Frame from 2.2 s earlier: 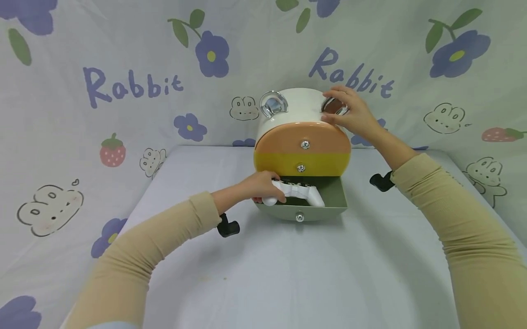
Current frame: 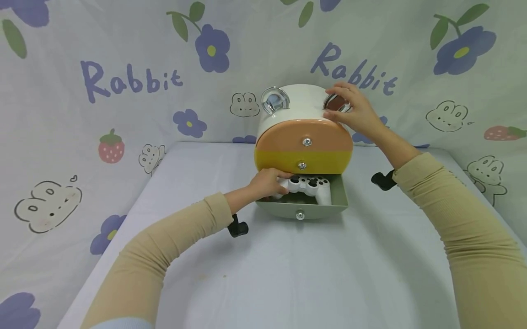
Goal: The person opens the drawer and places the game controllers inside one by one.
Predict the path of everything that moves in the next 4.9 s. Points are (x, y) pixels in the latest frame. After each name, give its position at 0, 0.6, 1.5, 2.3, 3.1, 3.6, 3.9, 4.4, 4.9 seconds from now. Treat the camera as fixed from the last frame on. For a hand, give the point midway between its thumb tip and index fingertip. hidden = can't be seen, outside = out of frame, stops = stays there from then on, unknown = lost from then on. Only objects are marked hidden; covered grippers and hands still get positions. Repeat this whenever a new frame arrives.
green drawer with silver knob: (301, 210) (301, 210) (301, 210) (301, 210) (303, 209) (303, 198) (302, 195) (302, 185) (301, 181)
left hand: (283, 185) (280, 187) (283, 192) (294, 225) (301, 217) (300, 205) (298, 202) (297, 191) (297, 187)

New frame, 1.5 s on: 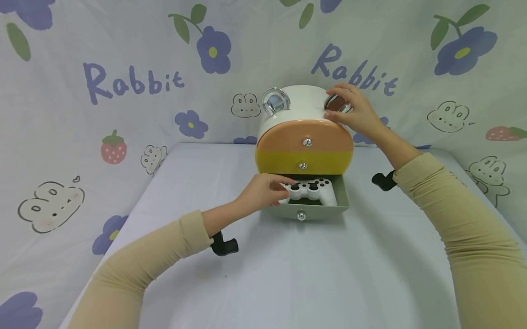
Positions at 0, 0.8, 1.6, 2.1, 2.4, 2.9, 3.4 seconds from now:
green drawer with silver knob: (302, 211) (302, 211) (304, 209) (303, 198) (303, 196) (302, 186) (302, 182)
left hand: (284, 192) (295, 225) (301, 218) (301, 206) (299, 203) (298, 192) (298, 187)

